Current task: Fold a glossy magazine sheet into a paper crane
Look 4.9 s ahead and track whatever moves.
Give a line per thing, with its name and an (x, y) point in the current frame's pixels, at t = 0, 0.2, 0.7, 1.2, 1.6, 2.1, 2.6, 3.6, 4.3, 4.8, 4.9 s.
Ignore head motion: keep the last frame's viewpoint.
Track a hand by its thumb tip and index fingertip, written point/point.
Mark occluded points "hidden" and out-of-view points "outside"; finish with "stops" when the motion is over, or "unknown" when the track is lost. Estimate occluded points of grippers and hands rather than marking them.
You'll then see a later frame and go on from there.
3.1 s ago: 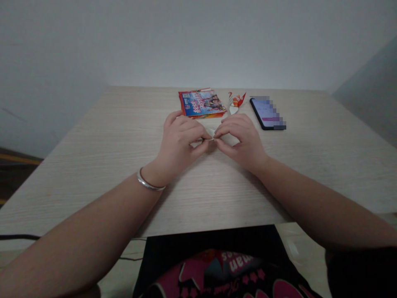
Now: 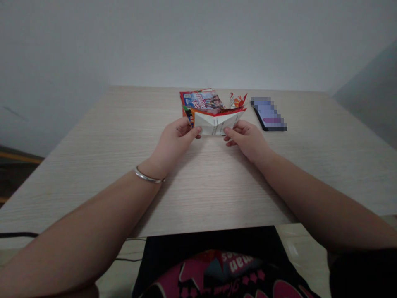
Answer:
partly folded white and red magazine sheet: (215, 123) (214, 125) (213, 132) (214, 134) (213, 135) (212, 137) (213, 138) (212, 143) (212, 145) (215, 142) (216, 140)
left hand: (199, 130)/(201, 128) (200, 130)/(202, 129) (204, 136)/(201, 143) (207, 139)/(206, 140) (209, 131)/(205, 129) (207, 134)/(207, 131) (208, 135)/(207, 134) (208, 137)/(208, 141) (209, 136)/(206, 144) (212, 136)/(212, 137) (213, 138)/(213, 137)
right hand: (219, 129)/(223, 131) (218, 130)/(225, 133) (212, 140)/(219, 141) (214, 136)/(221, 137) (210, 139)/(221, 139) (211, 136)/(216, 135) (211, 134)/(216, 133) (212, 139)/(216, 138) (209, 142)/(213, 140) (212, 132)/(218, 132) (213, 129)/(219, 130)

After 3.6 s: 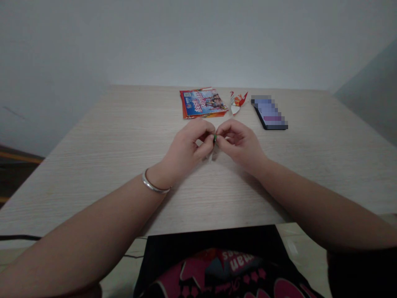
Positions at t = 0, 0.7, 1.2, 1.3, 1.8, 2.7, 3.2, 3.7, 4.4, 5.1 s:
partly folded white and red magazine sheet: (215, 144) (214, 147) (217, 143) (218, 142) (215, 139) (211, 133) (214, 127) (214, 127) (214, 127) (212, 137)
left hand: (211, 138)/(211, 142) (211, 138)/(208, 145) (214, 137)/(214, 138) (215, 140)/(215, 138) (211, 137)/(214, 135) (213, 141)/(208, 120) (213, 138)/(212, 135) (212, 138)/(210, 140) (213, 142)/(210, 147) (214, 129)/(208, 142)
right hand: (214, 140)/(218, 139) (211, 143)/(215, 141) (214, 133)/(220, 133) (215, 130)/(221, 131) (212, 138)/(217, 136) (214, 139)/(215, 141) (214, 134)/(212, 135) (211, 138)/(212, 137) (211, 142)/(213, 146) (208, 141)/(212, 144)

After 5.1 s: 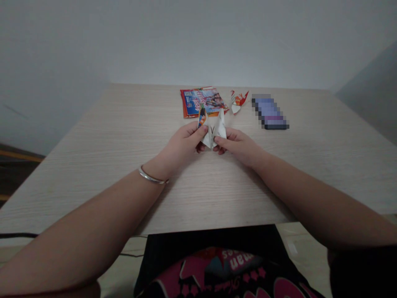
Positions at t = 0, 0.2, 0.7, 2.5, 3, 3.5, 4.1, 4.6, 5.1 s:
left hand: (214, 126)/(208, 139) (215, 131)/(213, 138) (213, 135)/(211, 142) (216, 138)/(213, 131) (206, 136)/(210, 134) (207, 142)/(206, 121) (210, 154)/(216, 143) (209, 158)/(216, 151) (209, 158)/(217, 149)
right hand: (208, 138)/(212, 142) (210, 133)/(214, 135) (211, 135)/(221, 136) (213, 132)/(220, 134) (213, 137)/(220, 142) (212, 145)/(215, 135) (218, 145)/(222, 143) (221, 145)/(223, 141) (222, 140)/(219, 133)

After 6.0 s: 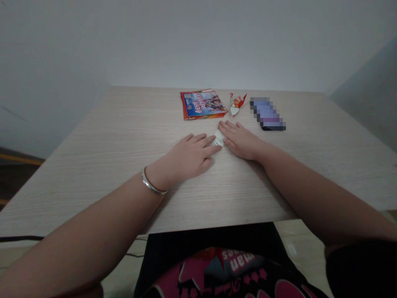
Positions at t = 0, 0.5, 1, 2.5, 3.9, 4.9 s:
partly folded white and red magazine sheet: (219, 137) (220, 137) (220, 137) (213, 141) (214, 142) (211, 145)
left hand: (211, 158)/(220, 148) (209, 157)/(219, 149) (207, 154)/(217, 147) (204, 147)/(205, 135) (204, 146)/(207, 140) (197, 146)/(195, 147)
right hand: (222, 140)/(217, 127) (224, 136)/(218, 124) (223, 136)/(218, 124) (222, 146)/(217, 145) (220, 145)/(214, 135) (219, 146)/(215, 147)

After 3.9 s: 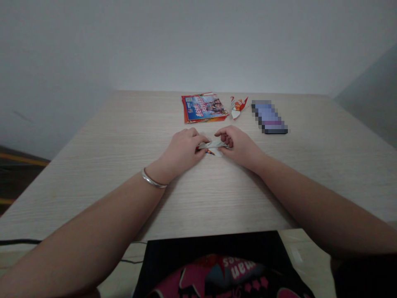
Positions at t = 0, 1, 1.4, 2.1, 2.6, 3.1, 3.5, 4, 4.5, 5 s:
left hand: (205, 149)/(208, 143) (197, 149)/(196, 150) (195, 148)/(195, 149) (207, 149)/(211, 147) (206, 149)/(206, 147) (204, 151)/(207, 151) (205, 148)/(205, 149) (203, 149)/(205, 151) (200, 153)/(207, 152) (202, 150)/(207, 147)
right hand: (221, 149)/(215, 138) (220, 149)/(215, 150) (221, 149)/(217, 149) (222, 142)/(221, 137) (218, 148)/(217, 147) (220, 150)/(216, 151) (222, 145)/(219, 148) stops

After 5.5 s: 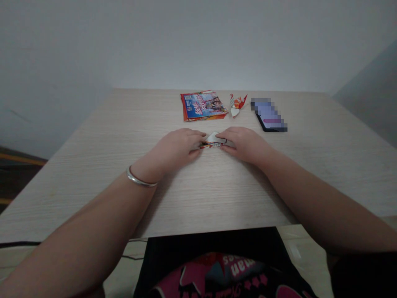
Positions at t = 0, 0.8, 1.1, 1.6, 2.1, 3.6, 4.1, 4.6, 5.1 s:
partly folded white and red magazine sheet: (213, 140) (210, 140) (211, 141) (206, 149) (207, 144) (206, 133) (207, 133) (208, 135) (213, 138)
left hand: (199, 149)/(205, 144) (206, 139)/(207, 139) (206, 137)/(203, 143) (203, 130)/(201, 144) (209, 134)/(208, 139) (207, 132)/(206, 133) (211, 142)/(208, 147) (210, 143)/(204, 155) (205, 143)/(202, 136)
right hand: (222, 146)/(217, 141) (220, 143)/(216, 146) (215, 146)/(213, 145) (207, 154)/(210, 154) (207, 149)/(213, 152) (207, 154)/(210, 155) (207, 148)/(210, 153) (213, 140)/(217, 146) (218, 145)/(222, 154)

